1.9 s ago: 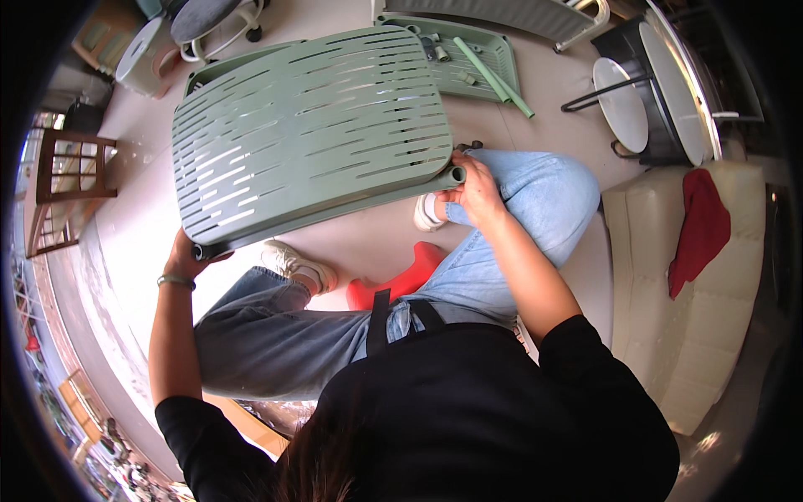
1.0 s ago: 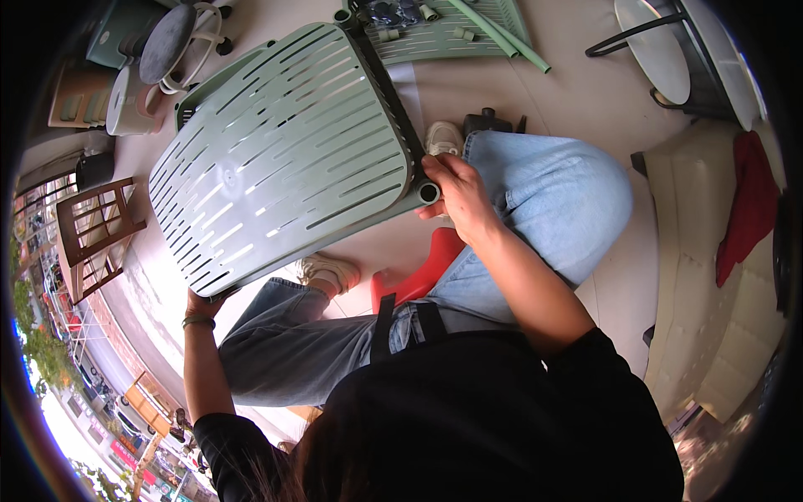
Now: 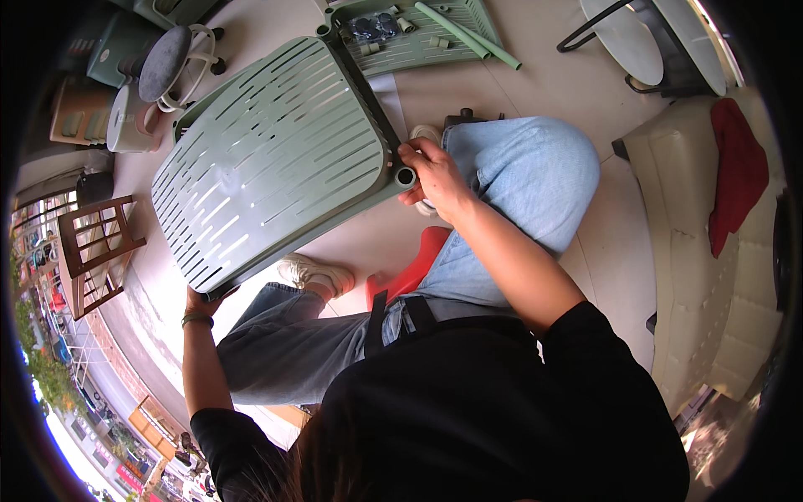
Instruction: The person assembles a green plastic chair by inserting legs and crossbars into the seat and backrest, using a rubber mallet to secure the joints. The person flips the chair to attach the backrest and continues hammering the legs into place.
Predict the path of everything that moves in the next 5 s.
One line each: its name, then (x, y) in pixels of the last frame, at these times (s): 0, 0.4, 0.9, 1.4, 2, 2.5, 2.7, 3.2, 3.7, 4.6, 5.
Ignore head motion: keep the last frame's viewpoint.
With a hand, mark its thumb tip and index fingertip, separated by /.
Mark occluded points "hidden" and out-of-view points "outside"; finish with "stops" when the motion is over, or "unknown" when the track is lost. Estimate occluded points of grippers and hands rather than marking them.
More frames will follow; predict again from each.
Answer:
green slotted basket tray: (274, 161) (274, 160) (254, 162) (214, 215) (206, 221) (209, 205) (209, 202) (215, 194) (213, 195) (198, 222) (192, 230)
left hand: (197, 263)/(217, 256) (205, 255)/(222, 247) (209, 256)/(225, 245) (248, 270)/(237, 255) (248, 273)/(233, 261) (249, 274)/(239, 264) (248, 273)/(239, 264) (249, 271)/(238, 260) (238, 251)/(232, 234) (248, 237)/(248, 238) (249, 243)/(248, 246)
right hand: (403, 146)/(397, 154) (416, 143)/(409, 149) (446, 101)/(453, 113) (223, 288)/(200, 291) (225, 282)/(208, 286) (223, 287)/(200, 285) (223, 284)/(202, 283) (224, 279)/(215, 283) (217, 259)/(200, 261) (223, 269)/(208, 269) (219, 270)/(203, 271)

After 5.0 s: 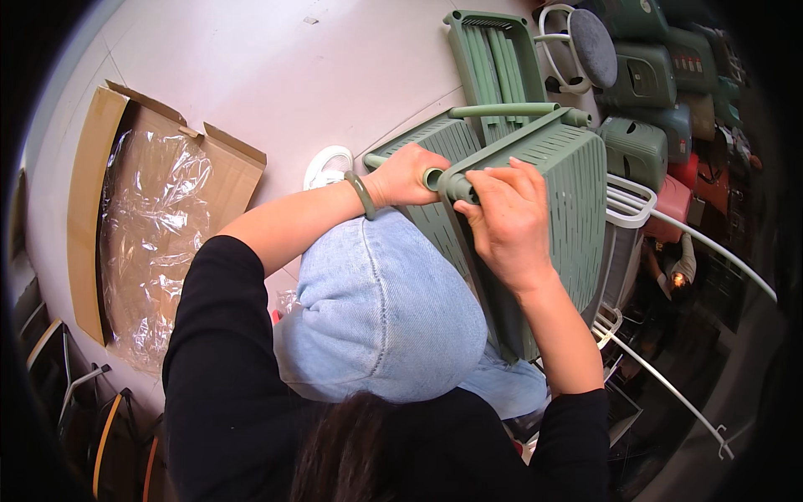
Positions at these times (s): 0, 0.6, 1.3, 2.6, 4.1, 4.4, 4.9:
green slotted basket tray: (552, 226) (544, 219) (549, 225) (532, 236) (580, 238) (620, 269) (584, 243)
green basket frame with four poles: (433, 207) (433, 207) (433, 207) (433, 207) (508, 262) (548, 311) (567, 341)
left hand: (446, 195)/(434, 183) (445, 196)/(439, 185) (448, 200)/(440, 183) (444, 169)/(420, 148) (513, 298)/(509, 291) (561, 331)/(560, 315) (512, 264)/(530, 267)
right hand: (467, 202)/(476, 176) (455, 201)/(461, 174) (450, 201)/(457, 176) (458, 310)/(460, 305) (480, 288)/(485, 281) (511, 327)/(541, 318) (513, 322)/(546, 311)

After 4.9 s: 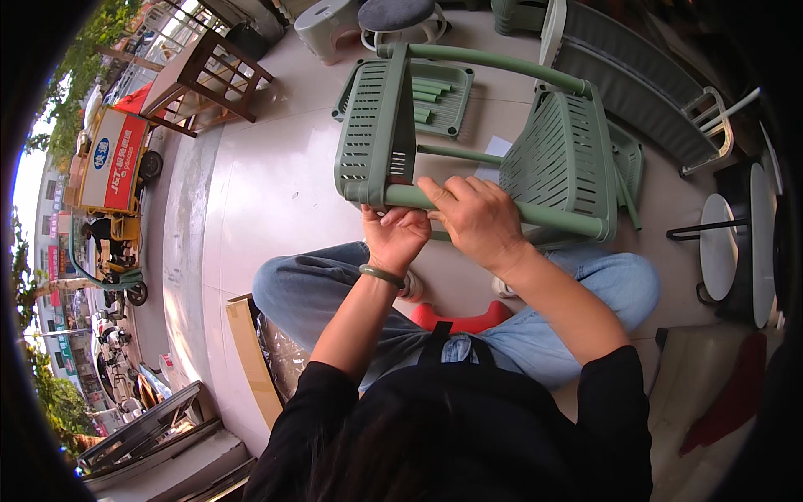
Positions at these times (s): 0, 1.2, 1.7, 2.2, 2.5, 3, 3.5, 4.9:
green slotted basket tray: (376, 128) (362, 154) (356, 158) (352, 158) (352, 159) (345, 158) (358, 172) (359, 179)
green basket frame with four poles: (558, 163) (529, 167) (522, 161) (522, 168) (519, 165) (517, 145) (523, 167) (530, 184)
left hand: (359, 192)/(382, 178) (368, 234)/(350, 199) (370, 235)/(352, 201) (363, 233)/(346, 212) (365, 235)/(347, 216) (326, 176)/(313, 166) (359, 72)/(363, 90) (384, 83)/(370, 92)
right hand: (436, 213)/(424, 179) (416, 216)/(415, 210) (405, 235)/(416, 219) (430, 220)/(431, 214) (420, 238)/(427, 226) (398, 189)/(409, 160) (393, 100)/(401, 88) (463, 107)/(471, 93)

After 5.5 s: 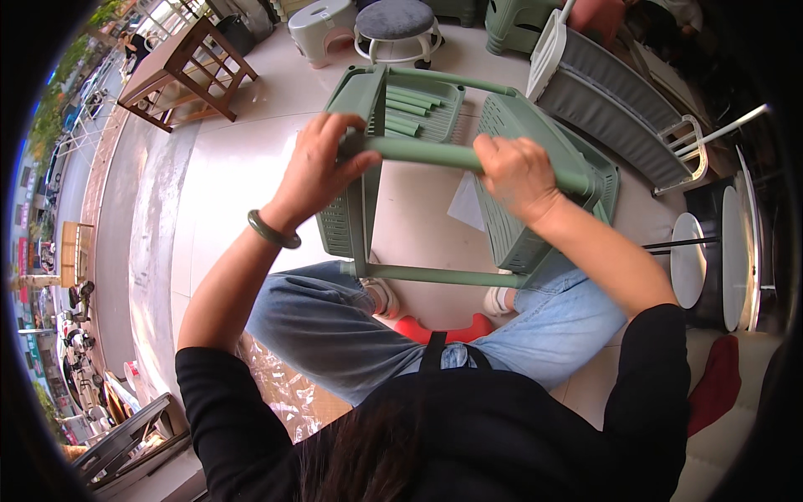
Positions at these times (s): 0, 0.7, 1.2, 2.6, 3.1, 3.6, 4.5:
green slotted basket tray: (351, 182) (373, 194) (372, 209) (357, 195) stops
green basket frame with four poles: (527, 207) (508, 197) (505, 205) (522, 230) (518, 229) (520, 219) (520, 232)
left hand: (373, 161)/(361, 127) (380, 267)/(379, 239) (393, 130)/(369, 106) (354, 268)/(336, 243) (351, 264)/(344, 248) (352, 269)/(345, 253) (346, 284)/(343, 253)
right hand: (485, 160)/(491, 157) (444, 279)/(451, 268) (447, 126)/(450, 110) (404, 282)/(411, 256) (400, 275)/(406, 265) (385, 300)/(407, 288) (379, 291)/(402, 271)

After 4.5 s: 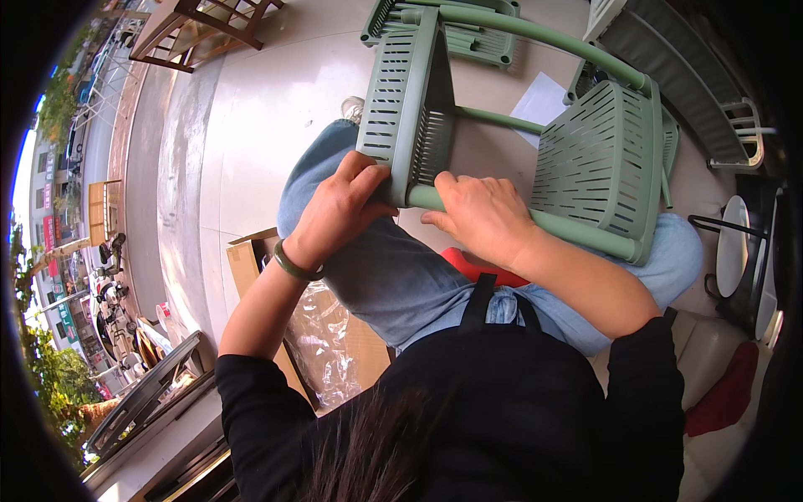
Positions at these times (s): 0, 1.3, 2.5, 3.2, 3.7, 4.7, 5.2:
green slotted basket tray: (408, 107) (407, 110) (410, 134) (410, 116) (438, 49) (505, 83) (505, 83)
green basket frame with four poles: (596, 169) (604, 140) (594, 165) (605, 161) (567, 138) (574, 145) (574, 145)
left hand: (390, 210)/(388, 173) (378, 173)/(358, 148) (425, 29)/(427, 23) (386, 99)/(396, 109) (525, 66)/(476, 5) (582, 171)/(581, 112) (580, 163)/(594, 117)
right hand: (428, 219)/(457, 198) (436, 168)/(457, 144) (476, 45)/(472, 41) (649, 136)/(644, 133) (613, 139)/(597, 145) (750, 156)/(740, 136) (615, 209)/(619, 212)

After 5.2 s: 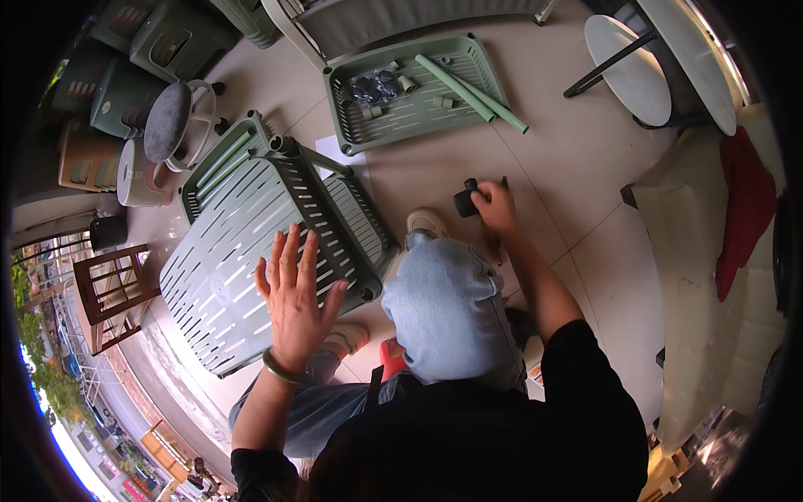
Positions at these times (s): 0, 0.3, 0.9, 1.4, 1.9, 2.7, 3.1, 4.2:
green plastic pole: (454, 87) (453, 84) (209, 151) (107, 285) (161, 110) (134, 134) (103, 142) (223, 97)
green plastic pole: (492, 103) (481, 97) (242, 134) (250, 58) (177, 95) (212, 118) (199, 121) (199, 83)
left hand: (341, 284)/(311, 236) (332, 281)/(303, 235) (239, 114)/(225, 109) (87, 258)/(91, 255) (157, 86)/(157, 74) (173, 96)/(159, 94) (162, 96)/(147, 96) (195, 81)/(212, 58)
right hand: (475, 191)/(483, 186) (479, 114)/(498, 102) (329, 197)/(318, 135) (231, 99)/(253, 100) (218, 150)/(236, 133) (493, 205)/(494, 207) (479, 222)/(486, 215) unknown

